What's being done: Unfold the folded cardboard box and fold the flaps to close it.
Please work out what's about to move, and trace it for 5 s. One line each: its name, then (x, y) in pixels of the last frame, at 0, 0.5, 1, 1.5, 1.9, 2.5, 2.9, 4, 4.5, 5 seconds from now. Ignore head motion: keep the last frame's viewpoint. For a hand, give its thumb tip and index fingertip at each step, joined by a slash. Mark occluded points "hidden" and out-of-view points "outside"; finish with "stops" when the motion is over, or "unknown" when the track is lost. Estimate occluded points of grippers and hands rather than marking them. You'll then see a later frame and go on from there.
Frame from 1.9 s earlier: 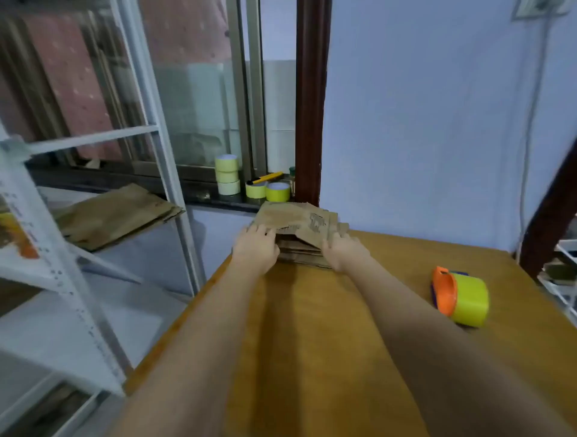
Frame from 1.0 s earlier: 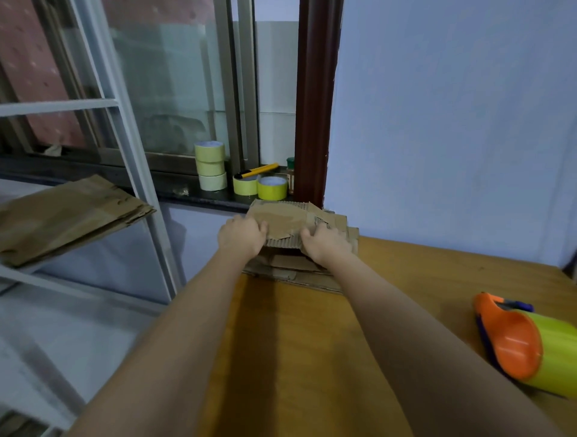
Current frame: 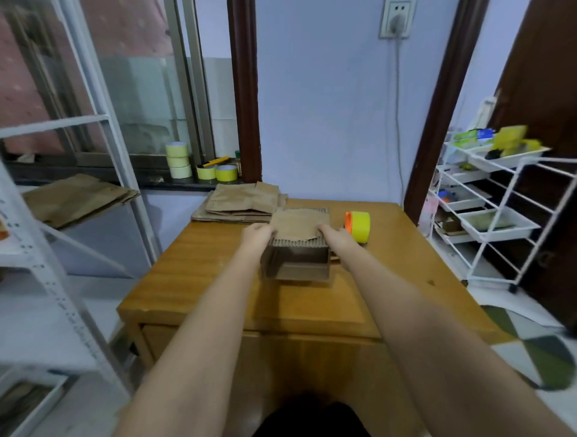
small brown cardboard box: (298, 241) (314, 275) (314, 261) (317, 258) (320, 257) (320, 254) (315, 255) (329, 264) stops
left hand: (277, 229)/(278, 229) (293, 262)/(283, 254) (295, 256)/(283, 252) (297, 278)/(282, 243) (300, 278)/(285, 247) (277, 250)/(286, 244) (290, 213)/(279, 217) (318, 253)/(300, 226) (320, 251)/(302, 219) (317, 250)/(311, 228)
right hand: (317, 225)/(330, 232) (341, 260)/(347, 265) (338, 252)/(341, 250) (344, 272)/(353, 244) (337, 250)/(354, 246) (362, 214)/(346, 228) (343, 223)/(336, 238) (355, 235)/(366, 222) (344, 231)/(336, 216) (338, 234)/(335, 209)

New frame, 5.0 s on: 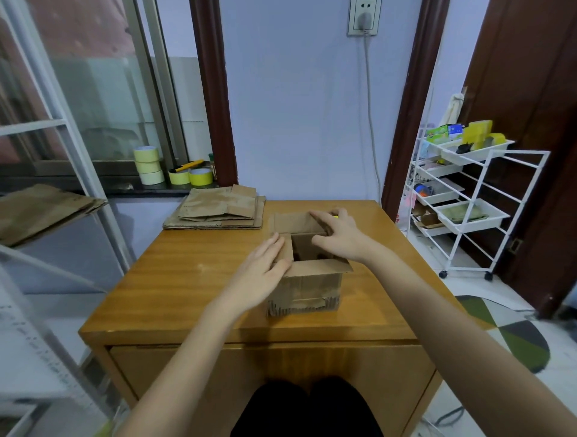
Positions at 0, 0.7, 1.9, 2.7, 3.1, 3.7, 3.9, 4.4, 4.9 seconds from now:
small brown cardboard box: (305, 266) (304, 265) (304, 265) (304, 271) (305, 271) (302, 253) (300, 264) stops
left hand: (290, 254)/(284, 231) (290, 252)/(285, 232) (272, 239)/(265, 218) (281, 238)/(284, 238) (279, 238)/(264, 241) (277, 259)/(268, 227) (276, 280)/(259, 245) (271, 287)/(263, 257) (271, 294)/(270, 283)
right hand: (312, 236)/(309, 210) (343, 257)/(330, 239) (332, 246)/(339, 213) (311, 237)/(326, 237) (330, 235)/(335, 237) (333, 252)/(334, 230) (329, 274)/(329, 247) (328, 262)/(328, 253) (325, 292)/(332, 264)

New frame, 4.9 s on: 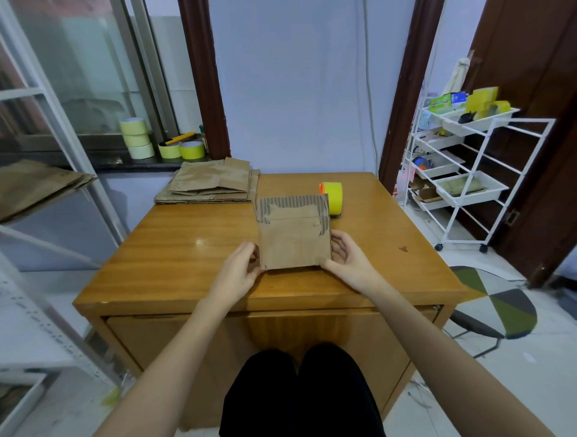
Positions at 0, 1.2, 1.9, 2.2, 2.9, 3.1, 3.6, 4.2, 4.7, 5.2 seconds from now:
small brown cardboard box: (293, 233) (296, 242) (296, 243) (297, 243) (294, 246) (295, 245) (296, 245) (296, 245) (296, 249) (289, 247)
left hand: (264, 265)/(263, 254) (269, 217)/(257, 197) (263, 254)/(262, 223) (279, 241)/(275, 217) (279, 231)/(272, 219) (262, 234)/(258, 223) (266, 230)/(275, 227) (267, 229)/(254, 196) (265, 228)/(274, 220) (270, 229)/(275, 214)
right hand: (318, 262)/(325, 235) (310, 217)/(322, 194) (304, 235)/(325, 205) (308, 240)/(322, 208) (311, 252)/(315, 224) (316, 242)/(315, 224) (317, 234)/(315, 226) (317, 232)/(326, 196) (319, 233)/(311, 222) (298, 231)/(293, 216)

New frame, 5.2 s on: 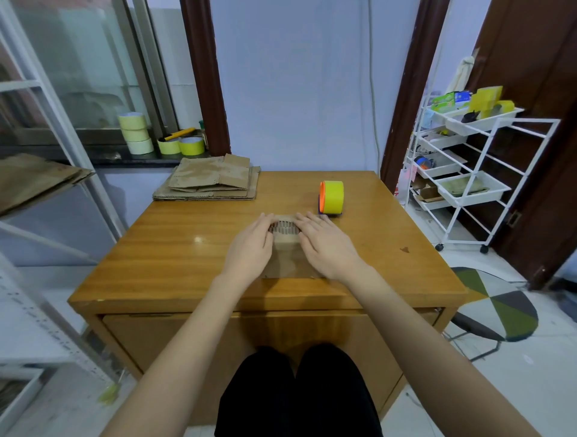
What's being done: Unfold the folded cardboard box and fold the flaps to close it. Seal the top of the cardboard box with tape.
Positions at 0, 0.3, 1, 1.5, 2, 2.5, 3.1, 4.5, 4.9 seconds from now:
small brown cardboard box: (288, 247) (291, 246) (302, 237) (303, 234) (302, 232) (303, 231) (303, 235) (293, 236) (293, 236)
blue and orange tape dispenser with yellow tape: (331, 197) (331, 197) (331, 197) (328, 192) (327, 189) (327, 185) (340, 147) (299, 175) (306, 175)
left hand: (269, 228)/(275, 213) (279, 228)/(274, 213) (295, 229)/(288, 214) (293, 226)/(286, 217) (281, 219)/(286, 215) (281, 218)/(286, 214) (293, 214)/(288, 213) (260, 198)/(272, 199) (269, 184)/(279, 196)
right hand: (297, 230)/(293, 214) (296, 231)/(295, 215) (335, 218)/(351, 205) (328, 220)/(336, 206) (323, 215)/(328, 201) (329, 211)/(328, 209) (325, 136)/(339, 145) (292, 179)/(318, 155) (300, 177)/(329, 166)

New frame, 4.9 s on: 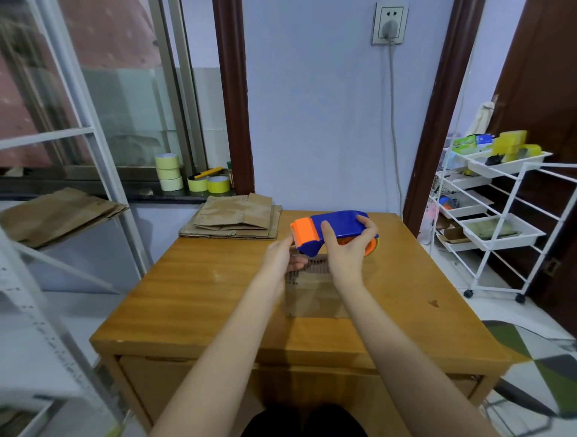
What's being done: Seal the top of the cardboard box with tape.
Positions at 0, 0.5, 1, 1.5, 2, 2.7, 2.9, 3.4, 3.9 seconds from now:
left hand: (293, 230)/(302, 241) (294, 229)/(303, 242) (295, 233)/(303, 243) (296, 238)/(304, 247) (299, 238)/(305, 240) (295, 240)/(303, 242) (296, 237)/(304, 240) (289, 246)/(295, 249) (289, 246)/(293, 252)
right hand: (324, 225)/(354, 215) (326, 224)/(357, 214) (328, 223)/(358, 216) (330, 223)/(361, 217) (331, 224)/(361, 217) (330, 223)/(361, 216) (329, 222)/(363, 213) (320, 220)/(355, 201) (327, 226)/(354, 215)

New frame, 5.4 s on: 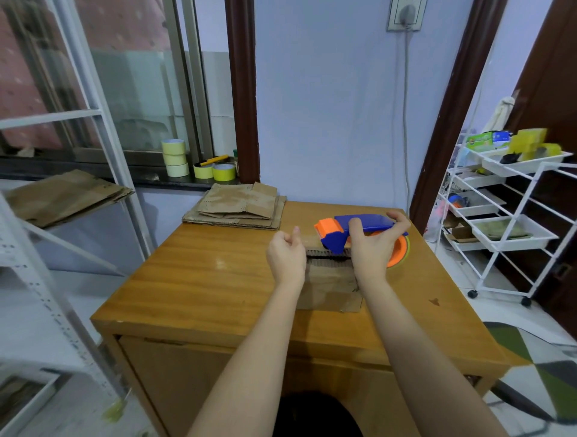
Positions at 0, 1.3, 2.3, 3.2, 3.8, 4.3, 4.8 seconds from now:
small brown cardboard box: (329, 279) (329, 279) (318, 284) (317, 281) (328, 279) (330, 281) (298, 280)
blue and orange tape dispenser with yellow tape: (363, 237) (335, 232) (341, 240) (344, 239) (370, 233) (365, 232) (338, 240)
left hand: (295, 225)/(297, 245) (284, 246)/(286, 266) (300, 262)/(296, 245) (298, 258)/(297, 254) (298, 261)/(298, 260) (323, 273)/(315, 258) (311, 278)/(289, 235)
right hand: (354, 222)/(385, 213) (307, 229)/(329, 207) (319, 232)/(346, 218) (327, 231)/(355, 212) (342, 230)/(364, 207) (333, 231)/(353, 207) (314, 232)/(339, 216)

